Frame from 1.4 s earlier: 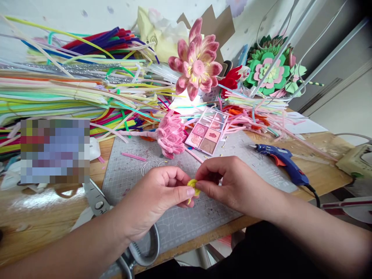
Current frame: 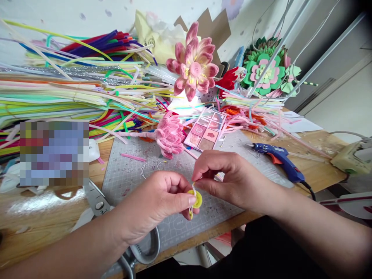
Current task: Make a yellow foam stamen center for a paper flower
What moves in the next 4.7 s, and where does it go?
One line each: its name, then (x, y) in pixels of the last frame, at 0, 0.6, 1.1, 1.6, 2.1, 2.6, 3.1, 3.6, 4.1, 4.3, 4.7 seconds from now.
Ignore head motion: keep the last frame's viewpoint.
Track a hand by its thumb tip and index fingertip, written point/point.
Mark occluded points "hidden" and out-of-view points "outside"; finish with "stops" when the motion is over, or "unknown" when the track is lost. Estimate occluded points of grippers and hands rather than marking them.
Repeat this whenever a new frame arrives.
yellow foam coil: (195, 199) (188, 183) (186, 182) (188, 193) (194, 208) (190, 192) (187, 180) (190, 179) (190, 185) (191, 190) (188, 198)
white stamen strands with yellow tips: (192, 201) (187, 187) (184, 186) (186, 197) (191, 206) (188, 194) (186, 184) (188, 181) (189, 185) (189, 190) (194, 188)
left hand: (199, 200)/(197, 205) (192, 180)/(191, 187) (190, 178)/(189, 186) (193, 190)/(191, 198) (195, 205)/(191, 212) (194, 190)/(192, 195) (190, 179)/(187, 188) (190, 173)/(192, 183) (192, 177)/(192, 187) (193, 180)/(193, 189) (191, 183)/(188, 197)
right hand: (197, 183)/(195, 186) (204, 175)/(200, 179) (203, 184)/(203, 189) (194, 189)/(199, 193) (191, 185)/(195, 189) (194, 191)/(196, 177) (210, 164)/(207, 163) (199, 176)/(194, 176) (200, 178)/(193, 176) (198, 187)/(181, 185) (203, 183)/(195, 187)

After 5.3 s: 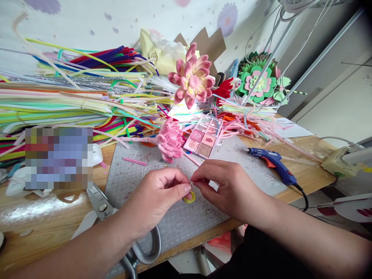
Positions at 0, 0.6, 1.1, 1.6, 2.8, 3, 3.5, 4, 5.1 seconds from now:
white stamen strands with yellow tips: (191, 186) (192, 177) (182, 171) (182, 185) (184, 186) (184, 190) (186, 190) (192, 188) (176, 163)
single white stamen strand with yellow tip: hidden (216, 170) (207, 176) (186, 181) (195, 174) (195, 179) (197, 182) (203, 167) (228, 164)
left hand: (193, 186)/(192, 194) (189, 177)/(191, 182) (183, 169)/(183, 172) (185, 173)/(187, 180) (189, 176)/(188, 182) (191, 178)/(190, 185) (191, 177)/(189, 179) (190, 177)/(191, 179) (178, 162)/(174, 166)
right hand: (198, 186)/(193, 190) (224, 170)/(217, 171) (213, 173)/(213, 174) (193, 179)/(190, 182) (206, 181)/(204, 182) (208, 178)/(206, 179) (211, 180)/(210, 184) (209, 171)/(210, 173) (246, 161)/(253, 160)

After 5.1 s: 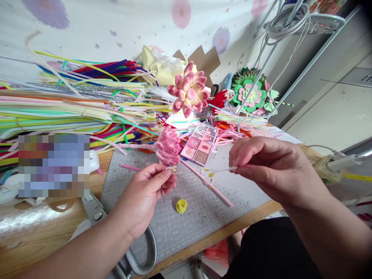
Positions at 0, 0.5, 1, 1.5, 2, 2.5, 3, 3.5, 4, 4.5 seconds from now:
white stamen strands with yellow tips: (174, 170) (182, 190) (171, 181) (186, 195) (168, 175) (171, 175) (173, 175) (175, 179) stops
single white stamen strand with yellow tip: (221, 171) (220, 197) outside (201, 195) hidden hidden hidden hidden (190, 198) (190, 198)
left hand: (175, 169)/(171, 173) (180, 178)/(178, 180) (172, 182)/(174, 183) (186, 186)/(189, 178) (172, 167)/(168, 174) (171, 166)/(172, 171) (178, 175)/(173, 177) (179, 182)/(171, 182) (180, 181)/(169, 183) (179, 179)/(170, 180)
right hand: (237, 169)/(242, 168) (229, 195)/(235, 192) unknown

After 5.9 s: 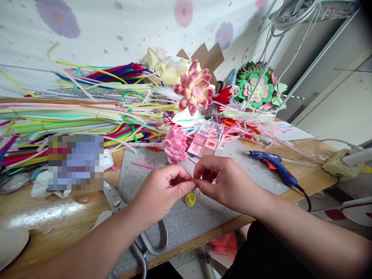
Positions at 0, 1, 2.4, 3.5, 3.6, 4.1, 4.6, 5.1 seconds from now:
white stamen strands with yellow tips: (193, 181) (193, 185) (193, 184) (194, 186) (193, 186) (187, 176) (190, 186) (184, 178)
left hand: (196, 183)/(192, 187) (190, 183)/(195, 191) (190, 184)/(194, 188) (194, 188)/(197, 193) (194, 183)/(194, 188) (192, 174)/(193, 178) (191, 184)/(194, 186) (186, 175)/(187, 178)
right hand: (197, 182)/(196, 184) (192, 183)/(192, 183) (193, 185)/(196, 184) (193, 190)/(197, 183) (189, 189)/(195, 183) (192, 180)/(190, 184) (198, 185)/(193, 191) (199, 188)/(181, 183)

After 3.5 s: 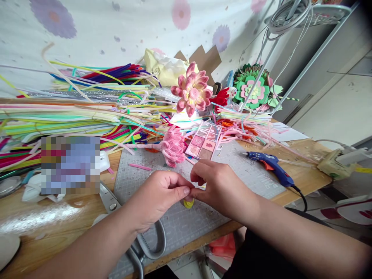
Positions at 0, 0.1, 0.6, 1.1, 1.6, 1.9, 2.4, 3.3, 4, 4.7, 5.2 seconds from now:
blue hot glue gun: (271, 165) (271, 165) (271, 165) (271, 165) (271, 165) (271, 165) (271, 163) (253, 193) (244, 204) (263, 186) (268, 180)
white stamen strands with yellow tips: (192, 188) (191, 188) (185, 178) (188, 188) (181, 181) (183, 178) (183, 173) (183, 176) (185, 177) (186, 177) (186, 181)
left hand: (192, 190)/(194, 196) (192, 185)/(192, 190) (189, 176)/(190, 180) (188, 187)/(192, 188) (183, 177)/(184, 180) (184, 175)/(184, 180) (180, 169)/(182, 174) (178, 172)/(180, 178) (180, 173)/(182, 181) (181, 175)/(182, 181) (182, 178)/(183, 181)
right hand: (191, 192)/(195, 185) (187, 191)/(193, 185) (190, 182)/(187, 187) (195, 187)/(191, 193) (197, 190)/(179, 186) (218, 180)/(208, 179) (270, 166)/(279, 172) (234, 197)/(235, 201) (234, 205)/(233, 207) (247, 192)/(247, 187) unknown

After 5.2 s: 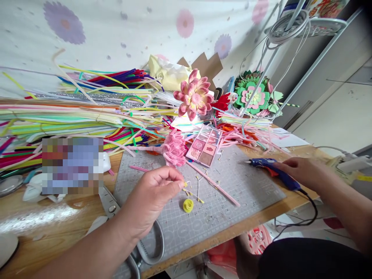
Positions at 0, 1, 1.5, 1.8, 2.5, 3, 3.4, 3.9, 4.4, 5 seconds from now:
blue hot glue gun: (269, 183) (277, 171) stops
white stamen strands with yellow tips: (187, 184) (185, 189) (193, 186) (193, 194) (196, 200) (192, 195) (190, 189) (154, 180) (168, 172) (184, 183)
single white stamen strand with yellow tip: (198, 188) (198, 188) (198, 188) (198, 188) (198, 188) (198, 188) (198, 188) (198, 188) (198, 188) (201, 181)
left hand: (183, 182)/(184, 184) (182, 190)/(182, 190) (188, 178)/(189, 182) (194, 184)/(192, 199) (199, 194)/(196, 205) (192, 190)/(188, 192) (191, 186)/(184, 186) (159, 156)/(156, 152) (163, 164)/(164, 161) (178, 172)/(185, 177)

